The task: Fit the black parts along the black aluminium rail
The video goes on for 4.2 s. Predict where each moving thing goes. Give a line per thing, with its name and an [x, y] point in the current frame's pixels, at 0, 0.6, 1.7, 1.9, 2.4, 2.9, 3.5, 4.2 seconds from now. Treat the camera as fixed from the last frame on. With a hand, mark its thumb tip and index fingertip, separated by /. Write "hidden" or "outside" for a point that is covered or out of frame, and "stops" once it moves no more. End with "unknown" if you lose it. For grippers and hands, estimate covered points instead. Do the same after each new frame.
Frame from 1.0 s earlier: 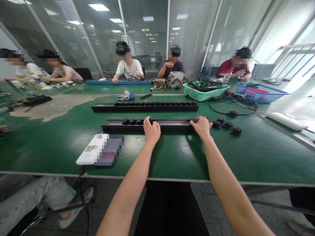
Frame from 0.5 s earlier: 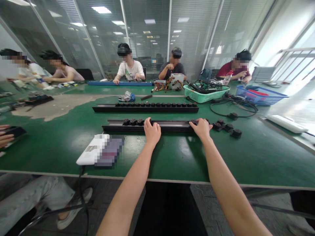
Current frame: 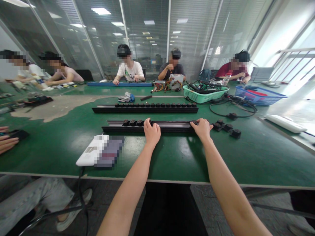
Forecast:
black plastic socket module: [196, 123] [199, 123] [201, 123] [201, 123] [202, 123] [204, 123] [205, 123] [210, 123]
right hand: [192, 122]/[196, 123] [194, 122]/[198, 123] [197, 122]/[200, 123] [198, 122]/[200, 123] [199, 123]/[201, 122] [200, 123]/[203, 122] [201, 123]/[205, 122] [206, 123]/[209, 123]

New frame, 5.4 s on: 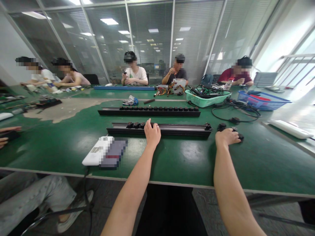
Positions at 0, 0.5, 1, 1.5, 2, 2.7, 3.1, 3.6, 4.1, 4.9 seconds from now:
black plastic socket module: [153, 125] [151, 125] [154, 126] [178, 126] [181, 126] [183, 126] [184, 126] stops
black plastic socket module: hidden [144, 125] [147, 126] [171, 126] stops
black plastic socket module: [143, 125] [150, 126] [157, 126] [164, 126] stops
black plastic socket module: [136, 125] [143, 126] [150, 126] [157, 126] [160, 126] stops
left hand: [157, 127]/[158, 126] [138, 125]/[133, 121] [139, 124]/[132, 122] [150, 124]/[151, 124] [158, 126]/[159, 123] stops
right hand: [221, 133]/[227, 130] [201, 124]/[201, 121] [173, 131]/[171, 128] [172, 130]/[173, 124] [180, 126]/[181, 124] [182, 126]/[184, 126] [183, 126]/[184, 127] [182, 126]/[187, 126] [185, 126]/[187, 127] [183, 127]/[187, 124]

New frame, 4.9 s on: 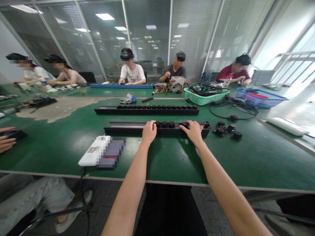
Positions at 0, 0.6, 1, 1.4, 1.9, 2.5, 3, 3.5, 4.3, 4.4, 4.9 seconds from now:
black plastic socket module: [186, 125] [186, 125] [186, 125] [186, 125] [186, 125] [188, 124] [189, 125] [190, 125] [192, 125] stops
right hand: [182, 125]/[186, 123] [184, 125]/[187, 124] [184, 124]/[188, 125] [184, 124]/[188, 125] [184, 124]/[187, 125] [186, 124]/[189, 125] [187, 125]/[190, 125] [188, 125]/[191, 124] stops

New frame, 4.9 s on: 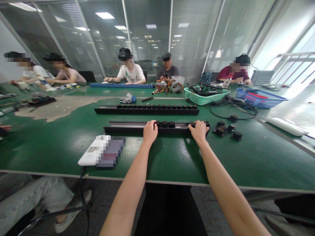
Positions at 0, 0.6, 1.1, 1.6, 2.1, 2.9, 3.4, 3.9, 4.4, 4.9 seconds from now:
right hand: [190, 125]/[194, 124] [190, 125]/[193, 123] [191, 125]/[194, 124] [191, 125]/[195, 124] [191, 125]/[193, 122] [194, 124]/[196, 123] [195, 125]/[197, 123] [196, 125]/[198, 123] [197, 125]/[200, 124] [197, 125]/[201, 123]

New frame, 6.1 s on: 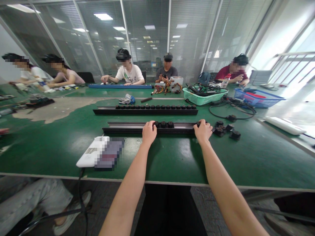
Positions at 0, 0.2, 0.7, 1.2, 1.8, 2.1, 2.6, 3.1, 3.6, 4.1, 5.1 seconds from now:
black plastic socket module: [199, 124] [199, 124] [201, 124] [203, 123] [209, 124] [210, 124] [218, 127] [225, 131] [233, 135] stops
right hand: [197, 125]/[200, 123] [197, 125]/[200, 123] [199, 125]/[202, 123] [201, 126]/[205, 123] [207, 126]/[210, 123] [207, 126]/[211, 123] [212, 127]/[216, 124] [217, 130]/[224, 127] [172, 128]/[170, 120] [170, 125]/[169, 122] [176, 125]/[177, 120]

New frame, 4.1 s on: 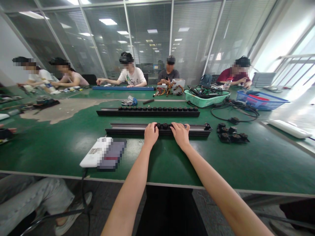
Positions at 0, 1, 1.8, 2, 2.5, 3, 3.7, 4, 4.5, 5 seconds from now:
black plastic socket module: [173, 127] [178, 127] [179, 127] [179, 127] [180, 127] [181, 127] stops
right hand: [172, 127]/[171, 124] [178, 127]/[179, 122] [178, 127]/[179, 125] [179, 127]/[180, 125] [179, 127]/[180, 126] [180, 127]/[181, 127] [182, 127]/[183, 128] stops

